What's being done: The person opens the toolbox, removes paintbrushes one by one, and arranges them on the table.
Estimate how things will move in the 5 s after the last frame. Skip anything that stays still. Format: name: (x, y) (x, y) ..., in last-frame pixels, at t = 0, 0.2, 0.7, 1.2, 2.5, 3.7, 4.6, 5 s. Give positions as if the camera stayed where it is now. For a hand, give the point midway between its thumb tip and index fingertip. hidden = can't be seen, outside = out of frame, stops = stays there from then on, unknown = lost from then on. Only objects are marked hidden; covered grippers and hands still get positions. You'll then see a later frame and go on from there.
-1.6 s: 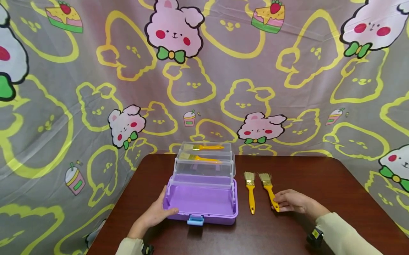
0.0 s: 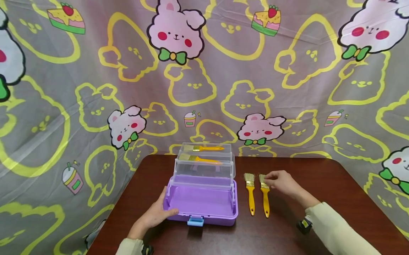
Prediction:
yellow-handled paintbrush: (200, 159) (200, 159) (200, 159) (200, 159) (200, 158) (201, 153) (230, 155) (252, 160)
right hand: (264, 181) (253, 173) (231, 162) (218, 162) (215, 162) (205, 153) (240, 154) (263, 160)

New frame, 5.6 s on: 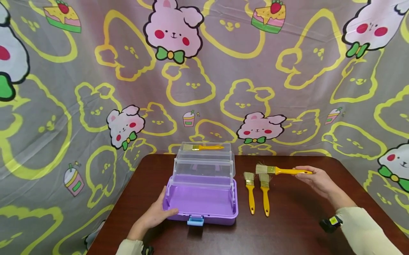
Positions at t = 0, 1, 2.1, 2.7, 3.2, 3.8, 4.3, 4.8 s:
yellow-handled paintbrush: (283, 171) (298, 182) (288, 193) (286, 196) (285, 196) (282, 198) (283, 206) (283, 206)
right hand: (297, 172) (311, 183) (292, 202) (286, 202) (283, 203) (282, 205) (284, 197) (259, 172)

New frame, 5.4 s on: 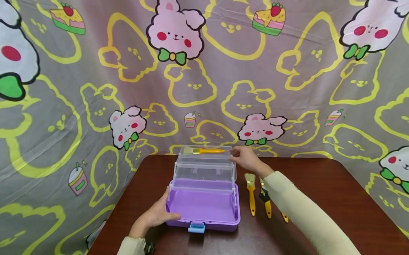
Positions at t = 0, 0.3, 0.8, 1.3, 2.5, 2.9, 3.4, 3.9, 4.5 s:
yellow-handled paintbrush: (204, 151) (204, 151) (204, 151) (204, 151) (202, 153) (202, 152) (201, 150) (212, 148) (240, 146)
right hand: (229, 156) (222, 155) (220, 156) (220, 155) (218, 156) (217, 153) (211, 150) (222, 146) (255, 143)

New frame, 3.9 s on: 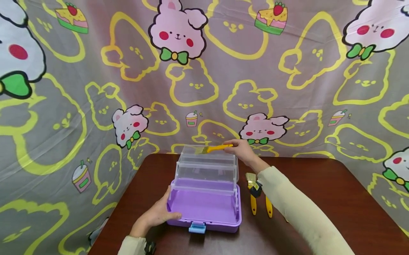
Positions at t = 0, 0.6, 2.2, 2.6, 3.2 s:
yellow-handled paintbrush: (213, 148) (242, 146) hidden hidden (301, 194)
right hand: (224, 146) (257, 144) unknown

